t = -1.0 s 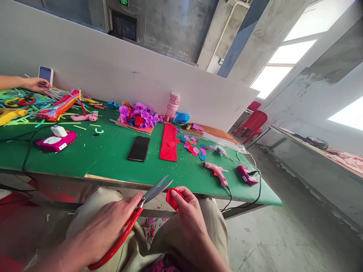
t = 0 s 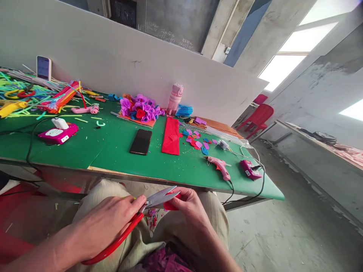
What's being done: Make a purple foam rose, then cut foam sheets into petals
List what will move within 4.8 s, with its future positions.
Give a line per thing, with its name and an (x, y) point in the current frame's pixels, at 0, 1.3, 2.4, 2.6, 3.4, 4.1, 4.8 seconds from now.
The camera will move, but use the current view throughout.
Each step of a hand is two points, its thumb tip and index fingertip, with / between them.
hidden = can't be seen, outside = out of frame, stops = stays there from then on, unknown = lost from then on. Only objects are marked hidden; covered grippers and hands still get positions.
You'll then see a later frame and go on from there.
scissors with red and yellow handles: (142, 210) hidden (168, 140) (167, 141) (170, 156) stops
red foam petal: (171, 202) (175, 185) (180, 145) (180, 145) (192, 148) stops
right hand: (168, 196)/(166, 196) (172, 176)/(173, 178) (181, 140)/(179, 141) (183, 140)/(180, 141) (192, 142)/(189, 145) (190, 143)/(187, 146) (190, 144)/(187, 146)

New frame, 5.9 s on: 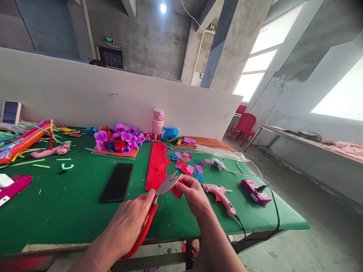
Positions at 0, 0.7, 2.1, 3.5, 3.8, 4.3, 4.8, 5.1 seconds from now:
scissors with red and yellow handles: (154, 202) (155, 202) (145, 192) (159, 197) (158, 197) (135, 182) (128, 183) (126, 191)
long red foam sheet: (157, 165) (157, 165) (157, 165) (157, 165) (157, 165) (157, 165) (162, 166) (160, 192)
left hand: (145, 209)/(155, 204) (144, 208)/(155, 206) (157, 193)/(159, 199) (168, 199)/(169, 191) (168, 200)/(169, 191) (146, 183)/(147, 172) (142, 186)/(141, 172) (139, 194)/(141, 179)
right hand: (173, 182)/(172, 185) (172, 182)/(171, 185) (176, 183)/(175, 183) (193, 162)/(194, 160) (192, 165)/(193, 163) (174, 173)/(171, 174) (164, 193)/(162, 196) (171, 234)/(171, 230)

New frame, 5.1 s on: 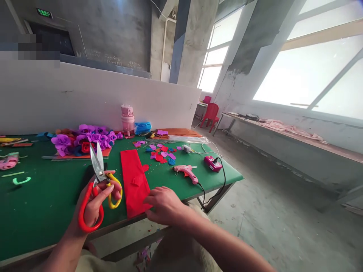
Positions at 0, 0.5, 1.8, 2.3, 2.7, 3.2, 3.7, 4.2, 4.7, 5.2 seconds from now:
scissors with red and yellow handles: (100, 185) (102, 188) (112, 201) (110, 209) (102, 208) (105, 207) (102, 211) (99, 211) (98, 212) (99, 217)
purple foam petal: (179, 148) (179, 148) (134, 198) (130, 210) (123, 207) (125, 209) (125, 209) (141, 195) (135, 207) (134, 208)
left hand: (114, 184)/(114, 173) (114, 186)/(114, 176) (130, 197)/(125, 189) (128, 207)/(121, 195) (121, 205)/(114, 194) (122, 207)/(116, 195) (120, 206)/(114, 195) (118, 205)/(111, 195) (116, 207)/(112, 197) (107, 217)/(103, 205)
right hand: (149, 210)/(149, 207) (184, 150)/(185, 150) (136, 196)/(137, 198) (133, 203)/(136, 205) (142, 175)/(141, 175) (149, 169)/(146, 168) (129, 191)/(128, 190) (141, 199)/(142, 201) (138, 209)/(142, 208) (147, 212)/(151, 220)

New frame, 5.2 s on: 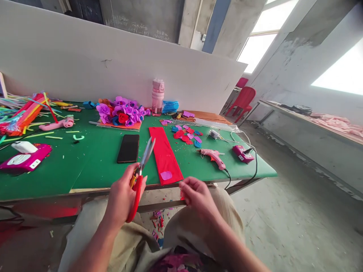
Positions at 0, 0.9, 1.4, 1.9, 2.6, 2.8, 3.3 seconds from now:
scissors with red and yellow handles: (139, 175) (153, 189) (170, 187) (173, 190) (171, 177) stops
long red foam sheet: (165, 154) (173, 160) (175, 156) stops
purple foam petal: (166, 175) (173, 185) hidden hidden (177, 189) (176, 188) (176, 192)
left hand: (146, 177)/(142, 167) (158, 192)/(156, 182) (164, 188)/(175, 177) (169, 196)/(175, 181) (167, 182)/(174, 174) (165, 183)/(169, 173) (168, 185)/(171, 175)
right hand: (179, 181)/(181, 189) (177, 185)/(171, 191) (177, 189)/(173, 194) (179, 187)/(171, 193) (175, 190)/(170, 200) (176, 190)/(170, 198) (177, 188)/(171, 198)

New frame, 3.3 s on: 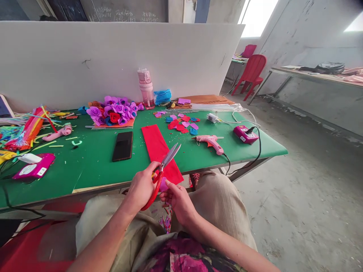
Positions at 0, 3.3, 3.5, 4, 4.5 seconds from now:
scissors with red and yellow handles: (160, 171) (155, 207) (157, 205) (163, 203) (165, 201)
long red foam sheet: (159, 152) (171, 151) (172, 151) stops
purple foam petal: (163, 184) (187, 177) (188, 178) stops
left hand: (158, 178)/(162, 168) (156, 214)/(158, 207) (155, 215)/(158, 198) (165, 210)/(167, 201) (170, 207)/(167, 210)
right hand: (167, 180)/(162, 190) (187, 174)/(185, 183) (188, 176)/(187, 186) (191, 177)/(191, 192) (187, 180)/(187, 188)

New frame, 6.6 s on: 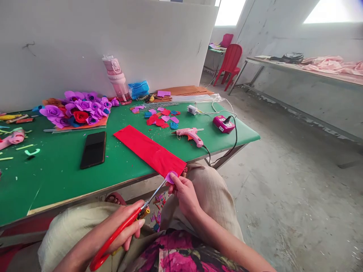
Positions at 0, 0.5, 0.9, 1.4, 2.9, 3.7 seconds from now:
scissors with red and yellow handles: (141, 211) (136, 185) (158, 183) (160, 179) (163, 177) (164, 177)
left hand: (147, 220)/(148, 214) (148, 190)/(148, 177) (166, 187)/(163, 177) (163, 182)/(164, 172) (164, 179)/(164, 169) (163, 179)/(166, 169)
right hand: (171, 173)/(168, 185) (168, 177)/(164, 190) (170, 178)/(168, 192) (182, 170)/(173, 183) (172, 177)/(171, 188) (175, 175)/(172, 188)

